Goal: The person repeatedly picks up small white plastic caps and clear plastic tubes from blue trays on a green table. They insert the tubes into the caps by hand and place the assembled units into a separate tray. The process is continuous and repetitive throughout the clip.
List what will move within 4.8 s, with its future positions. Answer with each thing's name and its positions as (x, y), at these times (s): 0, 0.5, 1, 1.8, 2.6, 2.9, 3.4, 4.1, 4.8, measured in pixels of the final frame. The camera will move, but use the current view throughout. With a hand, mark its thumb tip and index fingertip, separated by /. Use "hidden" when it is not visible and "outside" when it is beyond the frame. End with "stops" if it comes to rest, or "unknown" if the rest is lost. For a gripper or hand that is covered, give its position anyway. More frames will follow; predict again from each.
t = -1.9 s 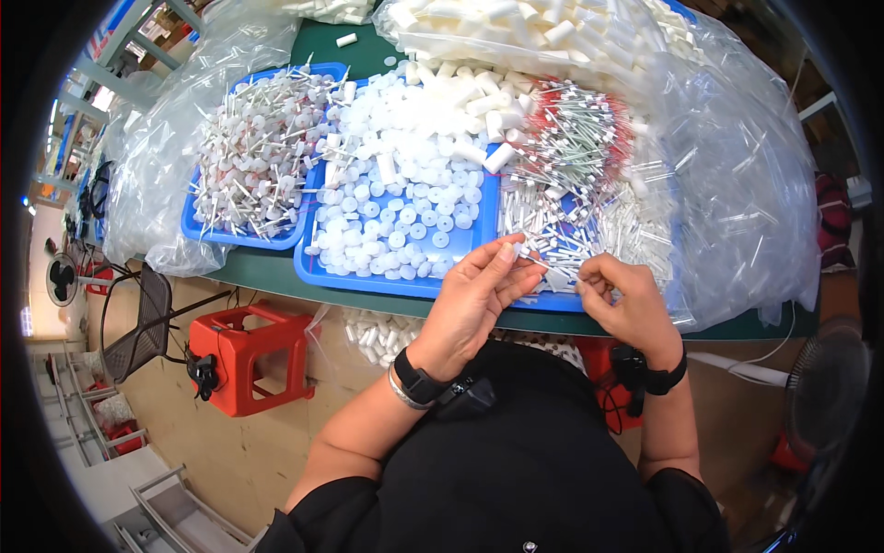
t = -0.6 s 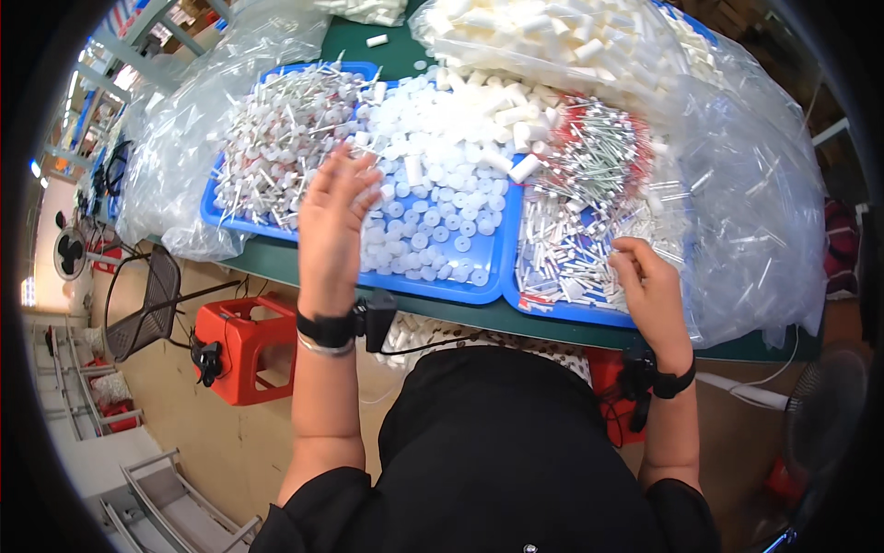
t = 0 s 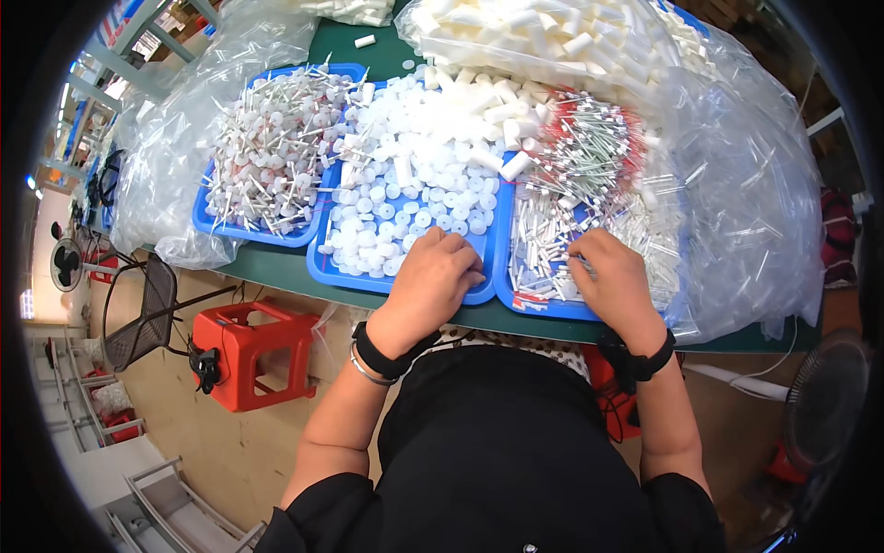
translucent white plastic cap: hidden (515, 256) (521, 264) (541, 268) (518, 254) (516, 256) (525, 256) (524, 259) (548, 268)
thin stem with white head: hidden (564, 275) (557, 280) (548, 277) (534, 264) (534, 264) (544, 263) (546, 267) (560, 276)
left hand: (474, 275)/(475, 268) (501, 245)/(515, 245) (511, 258)/(527, 255) (523, 264)/(540, 260) (508, 250)/(522, 245) (506, 250)/(520, 246) (513, 250)/(527, 246) (517, 252)/(527, 247) (541, 276)/(551, 263)
right hand: (578, 259)/(580, 256) (572, 283)/(578, 280) (571, 291)/(576, 288) (565, 279)/(560, 277) (587, 288)/(589, 285) (584, 283)/(588, 285) (586, 281)/(579, 263) (585, 282)/(582, 261) (573, 281)/(566, 262)

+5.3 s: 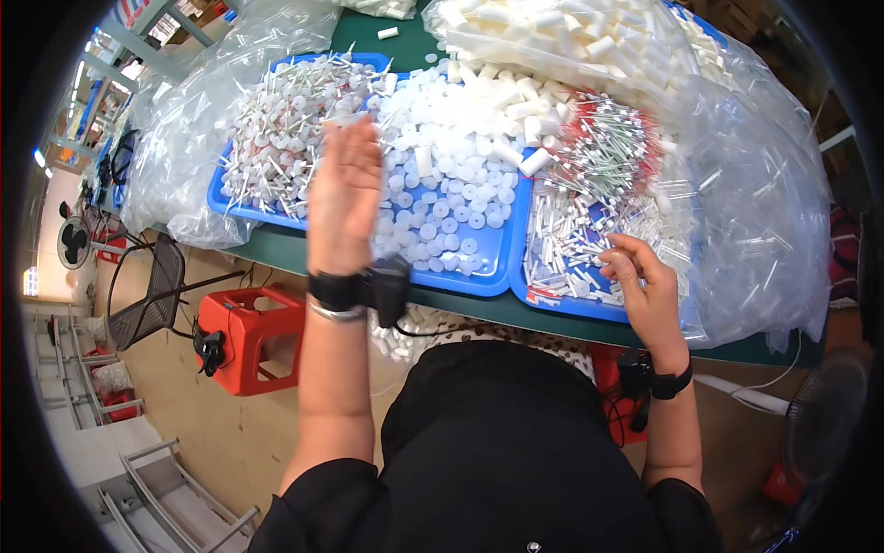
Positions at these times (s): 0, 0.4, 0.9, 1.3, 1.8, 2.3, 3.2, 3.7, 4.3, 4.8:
thin stem with white head: hidden hidden (630, 255) (624, 265) (617, 266) (608, 273) (572, 277) (569, 273) (558, 269) (560, 263)
left hand: (335, 126)/(354, 120) (492, 267)/(496, 248) (473, 266)/(473, 255) (507, 237)/(507, 237) (536, 262)/(552, 265) (537, 262)/(553, 253) (554, 274)/(567, 270) (540, 258)/(557, 256) (527, 252)/(543, 252) (528, 247)/(539, 242)
right hand: (613, 258)/(611, 241) (598, 274)/(599, 268) (621, 261)/(620, 254) (618, 271)/(614, 261) (609, 271)/(602, 262) (599, 280)/(596, 269) (581, 289)/(581, 279) (590, 280)/(590, 271) (603, 288)/(604, 283) (596, 283)/(600, 275)

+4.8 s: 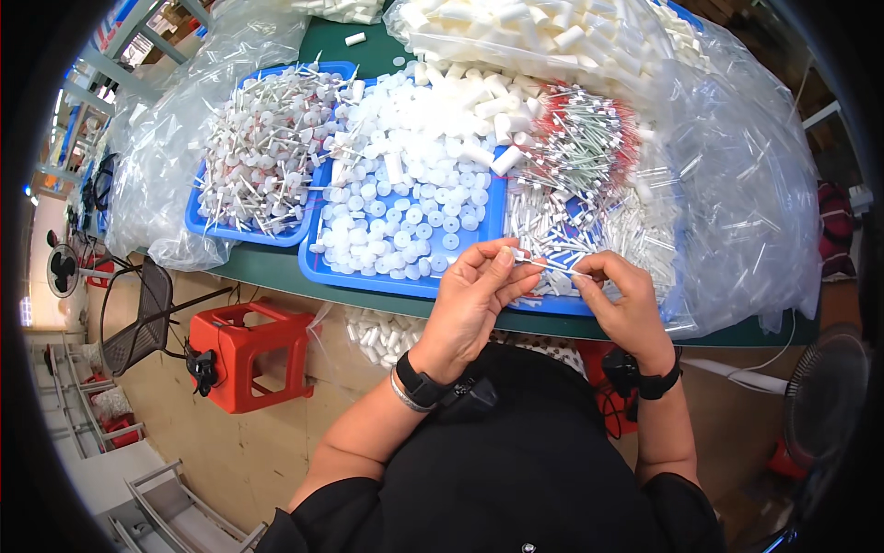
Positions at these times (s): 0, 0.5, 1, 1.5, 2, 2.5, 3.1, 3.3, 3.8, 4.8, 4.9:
translucent white plastic cap: (517, 253) (541, 268) (305, 146) hidden hidden hidden hidden hidden hidden hidden hidden
thin stem with white head: (539, 263) (554, 274) hidden hidden hidden hidden hidden hidden hidden hidden hidden
translucent white plastic cap: hidden hidden hidden hidden (510, 261) (518, 265) (537, 273) (536, 272) (506, 250) (511, 254) (518, 258)
thin stem with white head: hidden hidden hidden hidden (547, 285) (552, 282) (545, 277) (544, 276) (527, 266) (532, 263) (535, 266)
left hand: (504, 249)/(517, 243) (533, 270)/(542, 252) (275, 163)/(299, 146) (452, 255)/(454, 232) (493, 248)/(519, 252) (505, 257)/(525, 256) (525, 274)/(546, 270) (525, 270)/(545, 268) (490, 246)/(511, 244) (496, 250)/(514, 247) (500, 252)/(519, 249)
right hand: (578, 280)/(581, 272) (567, 274)/(562, 282) (570, 255)/(568, 245) (572, 259)/(573, 250) (558, 293)/(562, 287) (563, 292)/(567, 291) (549, 289)/(549, 291) (553, 284)/(553, 280) (568, 259)/(564, 255) (561, 273)/(565, 265) (558, 273)/(562, 266)

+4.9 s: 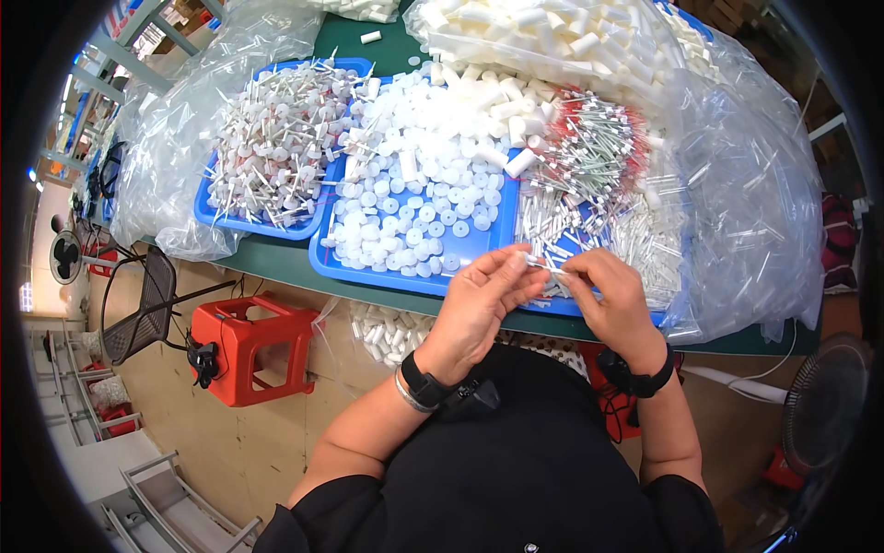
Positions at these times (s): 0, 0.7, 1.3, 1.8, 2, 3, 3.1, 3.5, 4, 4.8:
translucent white plastic cap: hidden hidden hidden hidden hidden hidden hidden (532, 268) (536, 272) (507, 249)
thin stem with white head: hidden hidden hidden hidden hidden hidden hidden (583, 285) (573, 290) (529, 263)
left hand: (512, 252)/(530, 250) (295, 146)/(322, 134) (467, 263)/(469, 248) (480, 241)/(481, 230) (483, 229)/(483, 215) (534, 243)/(545, 238) (539, 248)/(553, 246) (516, 259)/(539, 255) (526, 266)/(542, 261) (495, 245)/(514, 244)
right hand: (568, 275)/(572, 268) (610, 250)/(597, 241) (604, 258)/(603, 257) (607, 262)/(611, 263) (613, 260)/(614, 253) (618, 261)/(618, 259) (608, 269)/(608, 267) (580, 287)/(584, 285) (576, 293)/(581, 291) (585, 259)/(582, 250)

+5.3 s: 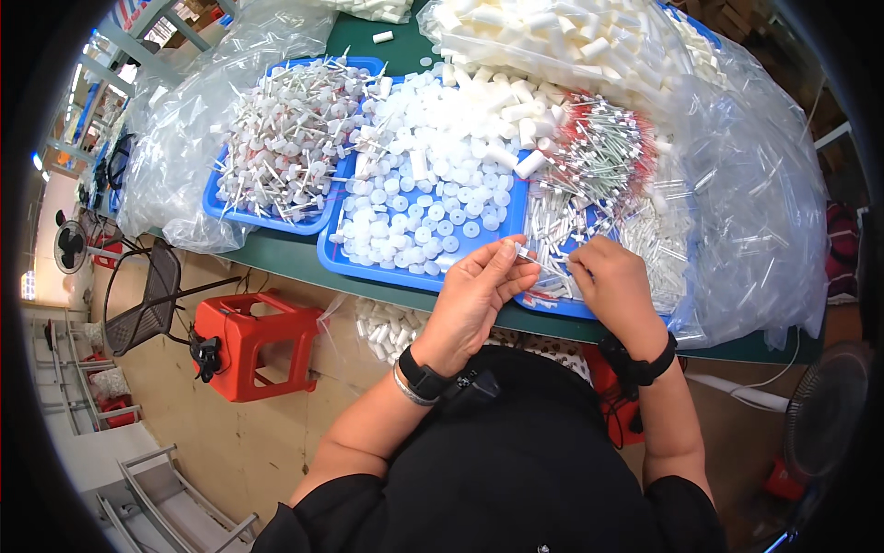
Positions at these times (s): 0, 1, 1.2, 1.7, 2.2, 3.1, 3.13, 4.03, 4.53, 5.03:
translucent white plastic cap: (518, 247) (543, 267) (463, 192) hidden hidden hidden hidden hidden hidden hidden
translucent white plastic cap: hidden hidden hidden hidden hidden (531, 267) (532, 268) (554, 277) (526, 254) (512, 248)
thin stem with white head: hidden hidden hidden hidden hidden (570, 286) (569, 286) (563, 281) (545, 272) (539, 254)
left hand: (506, 242)/(523, 240) (536, 267)/(550, 259) (431, 193)/(453, 186) (442, 235)/(437, 214) (469, 257)/(467, 249) (517, 253)/(539, 256) (518, 253)/(542, 256) (543, 275)/(561, 271) (509, 247)/(528, 245) (507, 244)/(521, 234)
right hand: (578, 267)/(581, 265) (558, 281)/(552, 282) (572, 273)/(566, 256) (611, 262)/(611, 249) (585, 250)/(592, 248) (577, 296)/(584, 293) (577, 296)/(584, 293) (569, 287)/(573, 289) (586, 263)/(586, 258) (586, 274)/(585, 265)

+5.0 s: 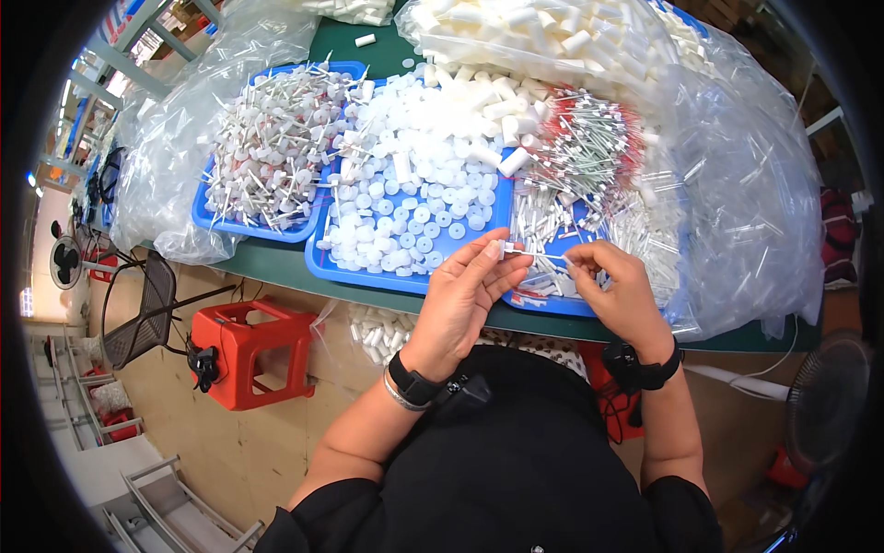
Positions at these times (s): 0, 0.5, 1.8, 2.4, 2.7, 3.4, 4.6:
translucent white plastic cap: (499, 247) (522, 257) hidden hidden hidden hidden hidden
thin stem with white head: (526, 252) (544, 264) hidden hidden hidden hidden hidden
translucent white plastic cap: hidden hidden hidden (474, 244) (518, 253) (546, 274) (534, 264)
thin stem with white head: hidden hidden hidden (583, 236) (571, 275) (556, 280) (553, 280)
left hand: (493, 243)/(507, 233) (514, 258)/(526, 242) (443, 260)/(443, 244) (467, 236)/(474, 236) (500, 244)/(518, 240) (533, 271)/(546, 262) (518, 256)/(538, 260)
right hand: (575, 270)/(574, 261) (573, 274)/(572, 267) (578, 242)/(588, 237) (592, 251)/(595, 245) (576, 285)/(580, 275) (566, 287)/(569, 284) (591, 249)/(591, 252)

